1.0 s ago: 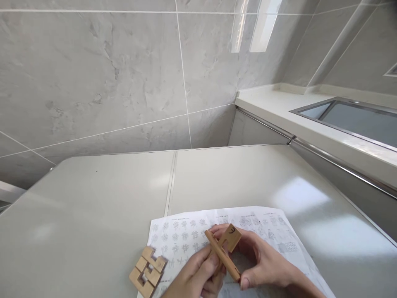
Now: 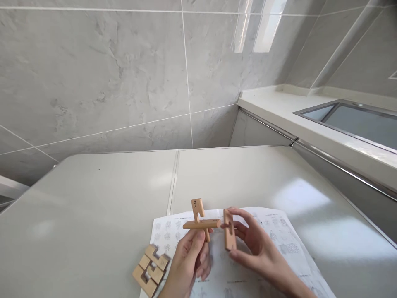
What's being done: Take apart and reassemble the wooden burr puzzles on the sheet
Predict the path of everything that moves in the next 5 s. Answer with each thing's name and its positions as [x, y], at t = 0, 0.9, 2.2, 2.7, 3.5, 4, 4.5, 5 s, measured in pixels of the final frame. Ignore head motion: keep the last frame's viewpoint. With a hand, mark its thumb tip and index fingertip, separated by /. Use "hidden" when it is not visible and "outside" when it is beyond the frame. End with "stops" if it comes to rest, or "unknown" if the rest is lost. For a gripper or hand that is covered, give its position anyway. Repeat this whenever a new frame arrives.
brown flat-slat wooden burr puzzle: [201, 223] [208, 228] [209, 228] [210, 230] [222, 255] [223, 259] [226, 260] [241, 227]
flat notched wooden slat: [229, 230] [249, 224] [228, 230] [228, 234] hidden hidden hidden hidden
left hand: [203, 230]/[209, 246] [210, 234]/[212, 252] [213, 236]/[219, 253] [214, 240]/[221, 259] [230, 267]/[237, 246] unknown
right hand: [231, 252]/[226, 214] [249, 226]/[246, 235] [235, 231]/[225, 230] [235, 230]/[224, 229] [230, 246]/[226, 250] [228, 247]/[229, 258] [231, 244]/[230, 255] [247, 216]/[243, 229]

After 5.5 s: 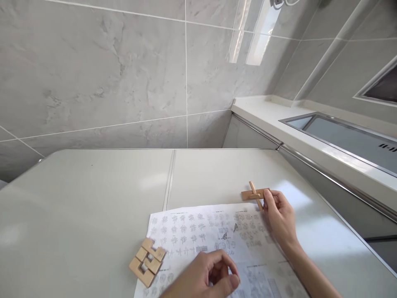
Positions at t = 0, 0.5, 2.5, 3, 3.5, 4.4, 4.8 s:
pale square-block wooden burr puzzle: [148, 262] [148, 262] [151, 258] [208, 238] [211, 234] [211, 232] [212, 235]
left hand: [248, 287]/[238, 285] [246, 288]/[237, 284] [161, 257]/[149, 238] [216, 249]/[217, 225] [214, 254]/[208, 216] [218, 253]/[208, 220] [218, 254]/[209, 220]
right hand: [265, 191]/[261, 198] [268, 192]/[265, 197] [221, 239]/[225, 249] [223, 229]/[230, 241] [224, 231]/[228, 238] [228, 227]/[220, 222] [222, 240]/[215, 234]

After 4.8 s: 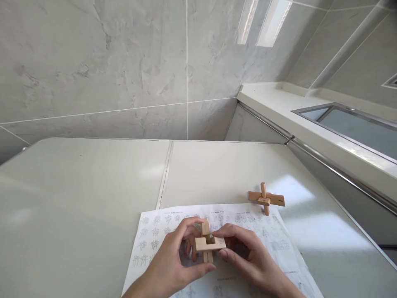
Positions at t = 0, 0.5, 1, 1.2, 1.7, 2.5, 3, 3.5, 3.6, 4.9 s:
pale square-block wooden burr puzzle: [208, 242] [208, 241] [208, 242] [208, 242] [208, 243] [207, 242] [197, 227] [196, 225] [197, 226] [208, 242]
left hand: [215, 266]/[206, 223] [215, 268]/[207, 225] [216, 270]/[208, 225] [215, 270]/[208, 227] [219, 277]/[210, 233] [218, 275]/[209, 230] [207, 245]/[194, 215] [206, 242]/[191, 212] [207, 243]/[192, 212] [217, 268]/[209, 229]
right hand: [220, 250]/[212, 240] [218, 249]/[215, 243] [217, 247]/[214, 241] [218, 245]/[214, 239] [221, 243]/[214, 236] [220, 241]/[215, 236] [214, 253]/[205, 239] [214, 247]/[213, 242] [216, 244]/[213, 237] [224, 247]/[219, 243]

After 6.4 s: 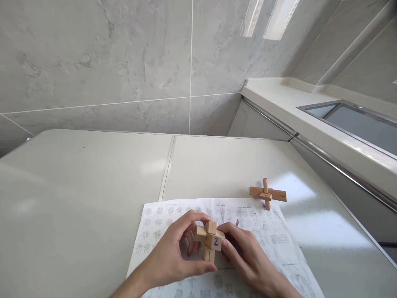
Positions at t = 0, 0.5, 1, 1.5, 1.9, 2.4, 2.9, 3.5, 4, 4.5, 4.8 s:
pale square-block wooden burr puzzle: [210, 239] [211, 240] [243, 195] [242, 195] [240, 195] [245, 186] stops
left hand: [219, 271]/[213, 226] [211, 265]/[216, 229] [212, 242]/[207, 217] [210, 239]/[208, 223] [210, 239]/[209, 223] [211, 240]/[211, 227] [211, 234]/[213, 232] [209, 232]/[213, 236] stops
right hand: [219, 239]/[218, 246] [219, 237]/[226, 255] [247, 200]/[241, 210] [247, 199]/[246, 207] [247, 199]/[244, 207] [252, 198]/[254, 211] [235, 210]/[239, 224] [228, 216]/[231, 229] stops

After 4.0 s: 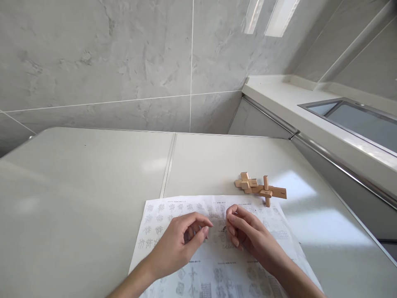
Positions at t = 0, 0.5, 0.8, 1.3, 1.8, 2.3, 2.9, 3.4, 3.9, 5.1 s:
brown flat-slat wooden burr puzzle: [267, 191] [267, 191] [267, 191] [267, 191] [267, 191] [267, 191] [267, 191] [268, 192] [275, 196] [216, 252]
left hand: [209, 228]/[213, 233] [209, 228]/[213, 233] [209, 227]/[213, 233] [210, 228]/[213, 233] [209, 228]/[213, 233] [209, 227]/[213, 233] [209, 228]/[213, 233] [209, 229]/[213, 234] [210, 229]/[213, 235] outside/[225, 222]
right hand: [228, 212]/[231, 224] [228, 211]/[230, 225] [228, 212]/[231, 224] [228, 211]/[230, 225] [228, 212]/[231, 224] [239, 203]/[239, 218] [269, 190]/[263, 198] [267, 190]/[265, 194] [260, 197]/[248, 209] [213, 258]/[216, 262]

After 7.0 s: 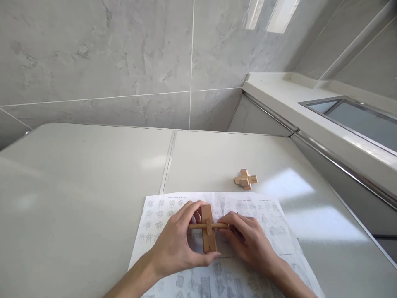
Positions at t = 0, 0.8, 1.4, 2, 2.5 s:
brown flat-slat wooden burr puzzle: [208, 228] [209, 229] [213, 226] [212, 236] [211, 236]
left hand: [219, 257]/[211, 209] [223, 265]/[211, 212] [220, 265]/[213, 202] [217, 257]/[215, 215] [221, 274]/[211, 208]
right hand: [224, 227]/[218, 229] [222, 229]/[216, 229] [223, 221]/[223, 235] [222, 234]/[220, 240] [224, 236]/[219, 240]

